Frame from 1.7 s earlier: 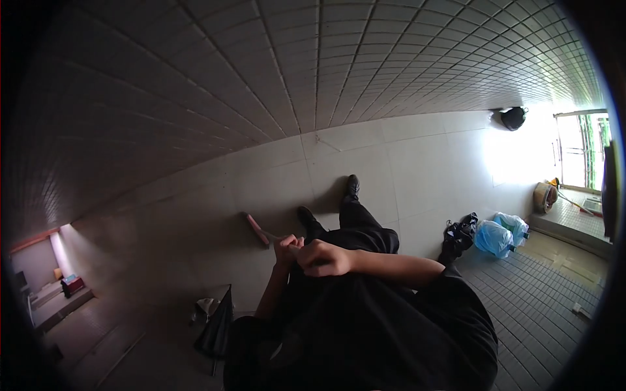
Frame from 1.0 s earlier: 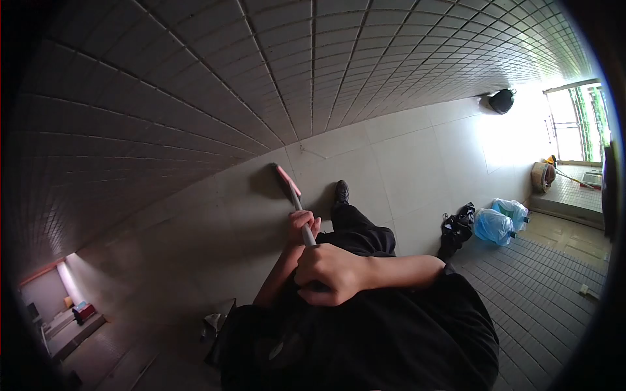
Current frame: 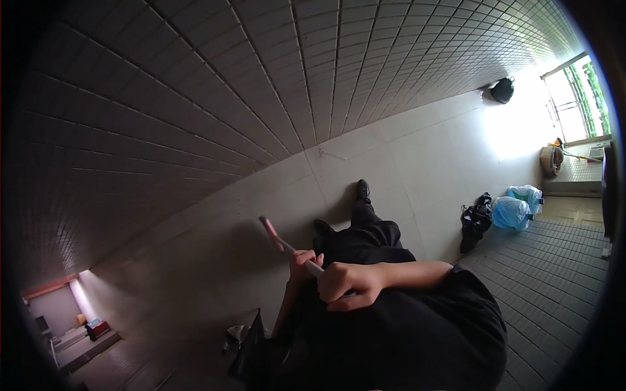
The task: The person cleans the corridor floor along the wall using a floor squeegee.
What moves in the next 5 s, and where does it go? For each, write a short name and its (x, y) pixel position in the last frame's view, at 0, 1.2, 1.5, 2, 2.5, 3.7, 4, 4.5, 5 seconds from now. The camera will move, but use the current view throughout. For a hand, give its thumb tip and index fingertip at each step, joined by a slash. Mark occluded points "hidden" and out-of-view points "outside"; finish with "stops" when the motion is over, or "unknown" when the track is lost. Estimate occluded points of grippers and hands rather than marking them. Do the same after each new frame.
long-handled floor squeegee with pink head: (291, 249) (338, 193) (355, 170) (380, 134) (411, 118) (344, 242) (332, 260) (338, 263) (366, 217)
left hand: (324, 254)/(313, 262) (355, 209)/(344, 217) (374, 197)/(360, 201) (395, 168)/(385, 167) (427, 151)/(417, 151) (372, 237)/(359, 245) (366, 253)/(353, 261) (365, 254)/(353, 263) (390, 221)/(379, 232)
right hand: (334, 310)/(351, 294) (360, 259)/(378, 253) (416, 220)/(429, 217) (447, 154)/(453, 162) (478, 137)/(481, 147) (403, 253)/(415, 239) (381, 289)/(395, 273) (380, 295)/(394, 281) (428, 265)/(442, 249)

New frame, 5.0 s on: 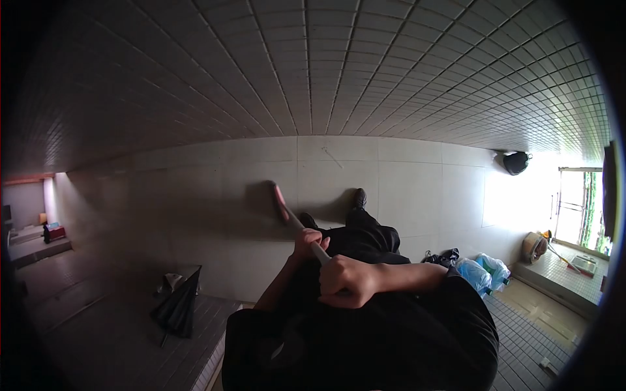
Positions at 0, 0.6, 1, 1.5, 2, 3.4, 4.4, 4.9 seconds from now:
long-handled floor squeegee with pink head: (298, 226) (351, 205) (348, 220) (287, 235) (295, 233) (395, 222) (398, 212) (393, 200)
left hand: (330, 238)/(315, 243) (367, 228)/(354, 232) (369, 239)/(353, 241) (318, 239)/(305, 242) (331, 241)/(317, 241) (394, 235)/(383, 240) (390, 226)/(378, 235) (388, 223)/(376, 223)
right hand: (323, 301)/(346, 292) (366, 315)/(383, 306) (369, 336)/(392, 322) (338, 289)/(352, 284) (344, 282)/(358, 282) (414, 312)/(425, 295) (431, 306)/(440, 288) (427, 261)/(436, 256)

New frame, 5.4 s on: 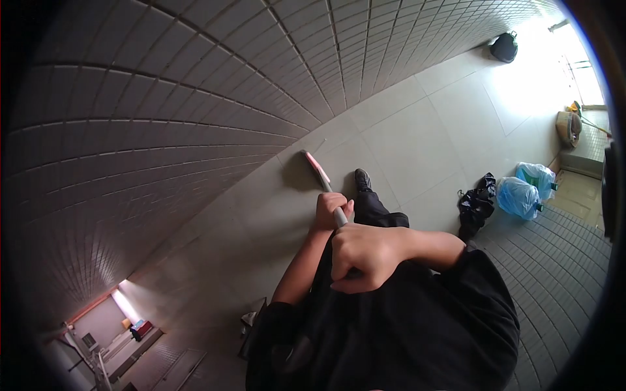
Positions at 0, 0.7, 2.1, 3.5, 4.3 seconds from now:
long-handled floor squeegee with pink head: (329, 191) (306, 190) (331, 184) (359, 184) (329, 237)
left hand: (352, 202)/(339, 210) (328, 208)/(317, 212) (371, 193)/(356, 197) (396, 200)/(380, 204) (364, 228)/(353, 236)
right hand: (336, 287)/(359, 273) (339, 266)/(360, 254) (380, 244)/(398, 245) (433, 263)/(446, 260) (371, 267)/(389, 251)

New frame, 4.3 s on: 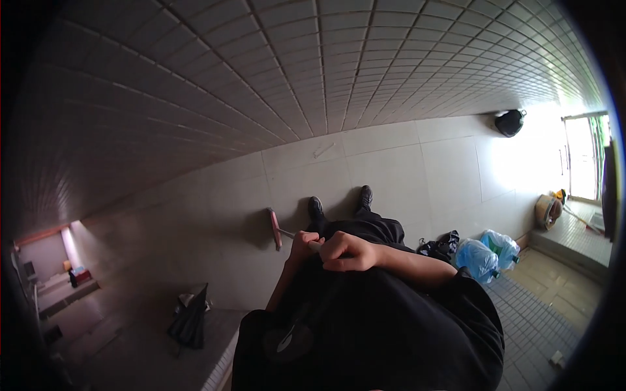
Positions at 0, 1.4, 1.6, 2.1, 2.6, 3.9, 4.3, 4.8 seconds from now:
long-handled floor squeegee with pink head: (292, 236) (356, 213) (347, 224) (298, 257) (292, 269) (329, 233) (351, 204) (374, 186)
left hand: (324, 240)/(312, 244) (383, 223)/(371, 231) (379, 234)/(367, 240) (340, 259)/(326, 266) (330, 269)/(317, 273) (356, 231)/(345, 237) (376, 209)/(362, 213) (390, 200)/(375, 202)
right hand: (326, 268)/(346, 260) (394, 305)/(414, 294) (397, 330)/(417, 313) (358, 324)/(374, 313) (321, 322)/(338, 315) (365, 263)/(377, 264) (395, 242)/(400, 247) (407, 254)/(417, 256)

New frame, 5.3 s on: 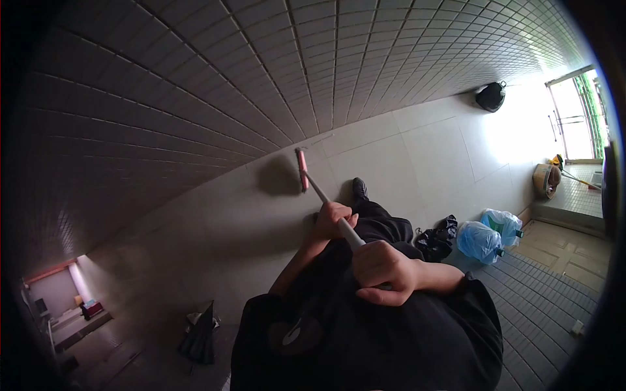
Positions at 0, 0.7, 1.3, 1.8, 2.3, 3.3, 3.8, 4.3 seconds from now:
long-handled floor squeegee with pink head: (324, 198) (293, 252) (301, 241) (331, 213) (367, 206) (359, 279) (360, 262) (401, 212)
left hand: (357, 216)/(342, 221) (328, 250)/(317, 256) (331, 240)/(322, 246) (351, 224)/(343, 231) (385, 216)/(376, 222) (379, 273)/(372, 281) (371, 251)/(368, 256) (410, 220)/(406, 223)
right hand: (360, 291)/(381, 284) (323, 286)/(343, 278) (321, 261)/(337, 257) (368, 227)/(378, 227) (419, 222)/(426, 223) (389, 326)/(392, 323) (404, 315)/(406, 310) (467, 269)/(466, 259)

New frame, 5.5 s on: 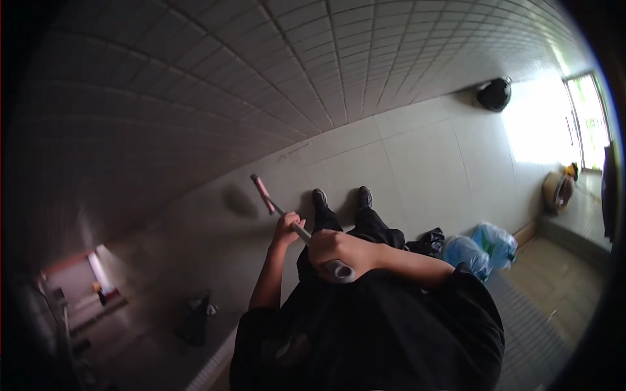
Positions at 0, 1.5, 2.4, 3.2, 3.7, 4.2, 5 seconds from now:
long-handled floor squeegee with pink head: (284, 215) (296, 179) (284, 196) (261, 208) (276, 188) (256, 202) (251, 201)
left hand: (303, 221)/(295, 225) (324, 190)/(313, 190) (319, 207)/(315, 206) (299, 212)/(291, 214) (318, 198)/(312, 199) (304, 211)/(296, 212) (295, 207)/(288, 209)
right hand: (325, 278)/(328, 268) (307, 235)/(313, 234) (313, 261)/(325, 264) (268, 263)/(276, 262) (271, 278)/(280, 276) (262, 295)/(275, 296) (246, 276)/(252, 272)

